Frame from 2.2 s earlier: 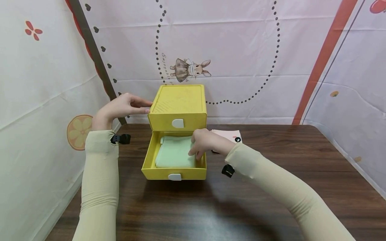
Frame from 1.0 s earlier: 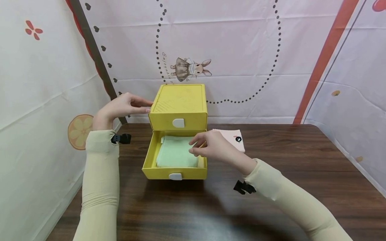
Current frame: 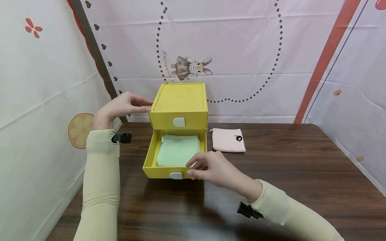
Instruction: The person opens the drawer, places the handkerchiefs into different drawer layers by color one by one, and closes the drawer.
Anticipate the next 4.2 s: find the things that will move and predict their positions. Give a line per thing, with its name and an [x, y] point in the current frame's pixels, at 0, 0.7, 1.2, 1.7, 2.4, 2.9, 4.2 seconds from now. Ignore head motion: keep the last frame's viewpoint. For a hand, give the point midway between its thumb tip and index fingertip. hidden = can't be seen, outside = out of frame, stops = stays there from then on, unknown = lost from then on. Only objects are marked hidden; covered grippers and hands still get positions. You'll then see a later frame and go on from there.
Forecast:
light green handkerchief: [179, 151] [179, 151] [179, 151] [179, 151] [180, 145] [180, 141] [180, 134]
yellow drawer with white handle: [176, 167] [176, 167] [176, 167] [175, 167] [177, 159] [178, 155] [180, 144]
right hand: [185, 172] [182, 187] [181, 187] [177, 186] [178, 175] [179, 169] [180, 153]

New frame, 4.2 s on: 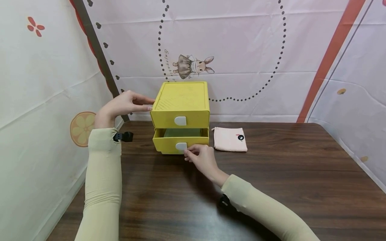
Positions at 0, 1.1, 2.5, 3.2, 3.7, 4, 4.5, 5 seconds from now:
yellow drawer with white handle: [181, 143] [182, 136] stops
yellow drawer with white handle: [174, 153] [174, 153] [174, 153] [182, 148] [182, 151] [182, 152] [182, 156] [181, 161]
right hand: [182, 152] [183, 142] [185, 152] [184, 154] [185, 158] [185, 161] [184, 167] [184, 174]

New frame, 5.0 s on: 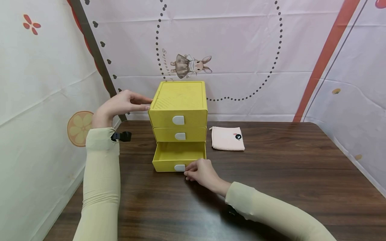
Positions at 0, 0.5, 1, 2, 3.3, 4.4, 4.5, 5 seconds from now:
right hand: [182, 173] [181, 180] [180, 183] [181, 186] [215, 169] [236, 141] [237, 140] [238, 137]

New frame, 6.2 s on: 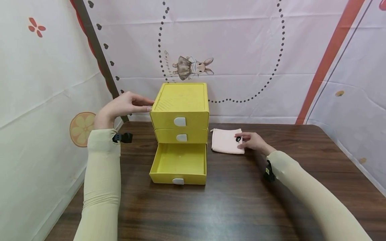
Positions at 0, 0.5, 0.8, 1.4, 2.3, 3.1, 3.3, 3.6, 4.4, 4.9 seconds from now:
pink handkerchief with black emblem: [228, 141] [228, 140] [228, 140] [231, 142] [232, 145] [231, 148] [229, 149] [224, 150] [208, 153] [201, 153]
right hand: [235, 141] [234, 139] [235, 138] [237, 137] [238, 139] [237, 142] [236, 142] [231, 144] [213, 146] [204, 146]

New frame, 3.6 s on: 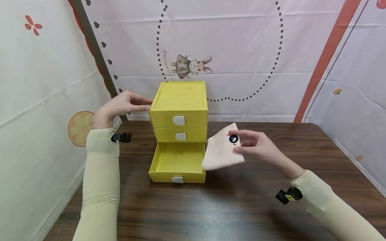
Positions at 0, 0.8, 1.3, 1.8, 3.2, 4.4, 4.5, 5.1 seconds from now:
pink handkerchief with black emblem: [223, 149] [208, 151] [200, 152] [194, 155] [191, 160] [183, 160] stops
right hand: [230, 142] [212, 144] [203, 145] [197, 148] [196, 157] [190, 159] stops

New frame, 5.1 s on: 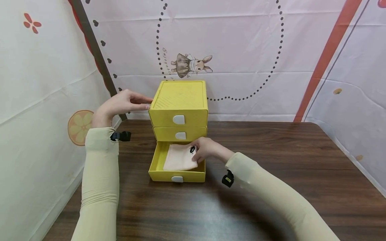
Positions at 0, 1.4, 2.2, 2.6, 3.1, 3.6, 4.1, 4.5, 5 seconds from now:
right hand: [189, 155] [189, 154] [190, 152] [187, 157] [184, 169] [181, 183] [180, 189] stops

